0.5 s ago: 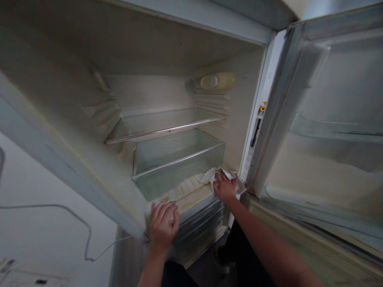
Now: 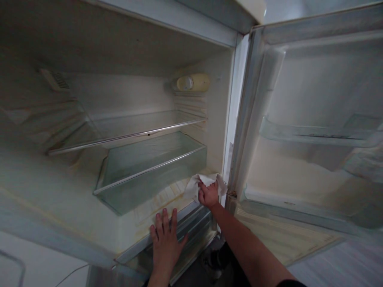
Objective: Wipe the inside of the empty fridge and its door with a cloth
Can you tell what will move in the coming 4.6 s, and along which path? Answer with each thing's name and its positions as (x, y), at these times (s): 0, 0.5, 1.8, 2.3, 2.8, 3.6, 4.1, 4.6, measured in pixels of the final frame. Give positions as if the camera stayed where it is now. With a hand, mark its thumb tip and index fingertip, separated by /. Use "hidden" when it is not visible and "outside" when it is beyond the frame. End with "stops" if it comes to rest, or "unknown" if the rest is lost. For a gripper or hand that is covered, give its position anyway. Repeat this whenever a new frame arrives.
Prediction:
white cloth: (205, 185) (204, 186) (233, 220) (308, 251) outside (304, 138) (303, 131) (319, 61)
left hand: (182, 229)/(175, 211) (189, 224)/(174, 209) (273, 244)/(276, 244) (288, 231)/(293, 212) (289, 210)/(275, 201) (283, 217)/(272, 202) stops

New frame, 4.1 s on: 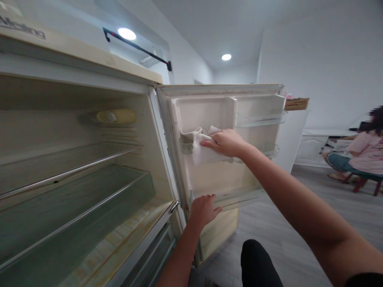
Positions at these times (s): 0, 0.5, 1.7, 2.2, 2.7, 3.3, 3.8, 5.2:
white cloth: (205, 145) (191, 110) (216, 122) (212, 121) (207, 128) (185, 168) (188, 162) (307, 104)
right hand: (200, 144)/(213, 147) (197, 107)/(189, 102) (215, 124)/(214, 122) (212, 122)/(204, 118) (208, 131)/(200, 123) (188, 172)/(186, 167) (196, 156)/(196, 153) (274, 120)/(288, 94)

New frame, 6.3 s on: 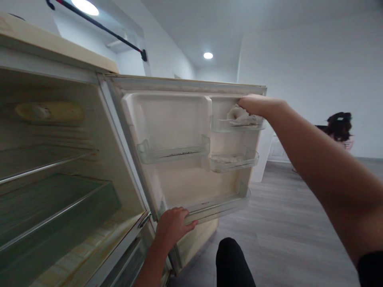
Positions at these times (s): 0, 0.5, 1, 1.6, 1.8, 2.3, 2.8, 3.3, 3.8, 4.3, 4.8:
white cloth: hidden (229, 119) (237, 115) (232, 129) (259, 124) (230, 147) (241, 146) (281, 153) (221, 157) (234, 149) (219, 154)
left hand: (196, 222)/(187, 219) (195, 223)/(187, 219) (194, 224)/(187, 219) (193, 226)/(186, 221) (194, 226)/(186, 221) (194, 225)/(186, 221) (193, 227)/(185, 223) (191, 229)/(184, 224) (192, 229)/(183, 224) (194, 223)/(184, 223) (194, 225)/(185, 221)

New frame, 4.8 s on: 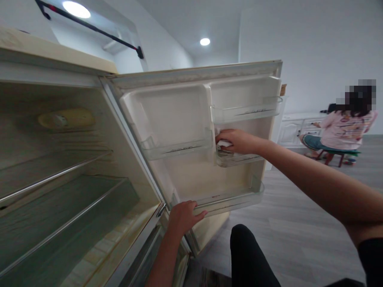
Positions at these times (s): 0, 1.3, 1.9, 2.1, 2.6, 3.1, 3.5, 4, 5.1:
white cloth: (224, 143) (247, 148) (224, 143) (225, 152) (226, 151) (240, 156) (228, 153) (265, 152) (259, 164)
right hand: (222, 147)/(216, 144) (244, 148)/(248, 152) (214, 166)/(210, 151) (221, 170)/(214, 152) (228, 170)/(218, 155) (229, 181)/(229, 173) (228, 168)/(227, 160) (264, 158)/(268, 150) (259, 164)/(264, 159)

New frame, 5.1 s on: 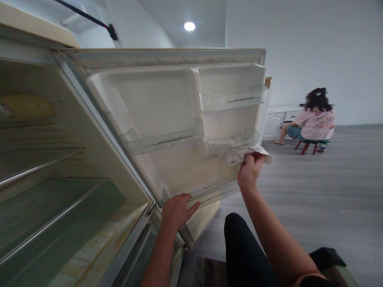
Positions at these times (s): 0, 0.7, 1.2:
white cloth: (249, 155) (242, 154) (193, 193)
left hand: (199, 203)/(191, 201) (199, 203)/(191, 201) (195, 210)/(190, 207)
right hand: (249, 155)/(253, 150) (244, 151)/(244, 142) (203, 181)/(199, 180)

